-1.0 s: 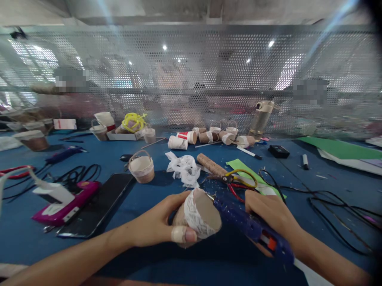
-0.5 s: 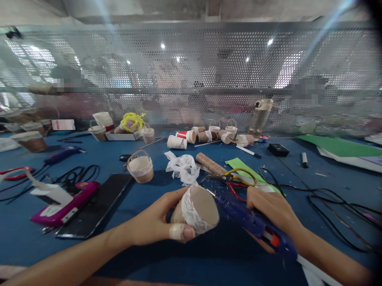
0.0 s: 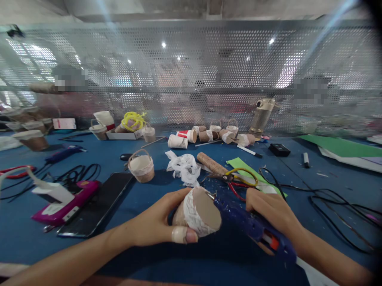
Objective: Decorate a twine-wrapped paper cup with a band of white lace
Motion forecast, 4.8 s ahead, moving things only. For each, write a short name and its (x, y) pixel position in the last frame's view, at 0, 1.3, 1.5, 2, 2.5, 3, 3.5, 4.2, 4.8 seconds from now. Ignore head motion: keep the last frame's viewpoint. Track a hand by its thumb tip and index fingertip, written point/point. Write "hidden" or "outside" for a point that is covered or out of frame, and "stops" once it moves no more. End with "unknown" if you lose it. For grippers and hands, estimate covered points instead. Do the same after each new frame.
twine-wrapped paper cup with white lace band: (197, 214) (198, 215) (197, 214) (199, 217) (199, 217) (200, 219) (199, 219) (201, 222) (202, 224)
dark blue hot glue gun: (255, 226) (253, 227) (253, 226) (257, 230) (255, 230) (257, 231) (254, 232) (256, 238) (256, 241)
left hand: (200, 247)/(210, 199) (198, 248)/(207, 206) (198, 247)/(207, 204) (200, 254)/(209, 209) (201, 256)/(209, 211) (203, 259)/(213, 205) (203, 257)/(214, 205) (204, 264)/(211, 212) (203, 269)/(213, 215)
right hand: (246, 223)/(253, 219) (246, 227)/(254, 222) (246, 224)/(254, 222) (249, 226)/(256, 223) (246, 228)/(254, 223) (248, 228)/(256, 225) (245, 230)/(254, 225) (247, 236)/(257, 230) (247, 240)/(254, 231)

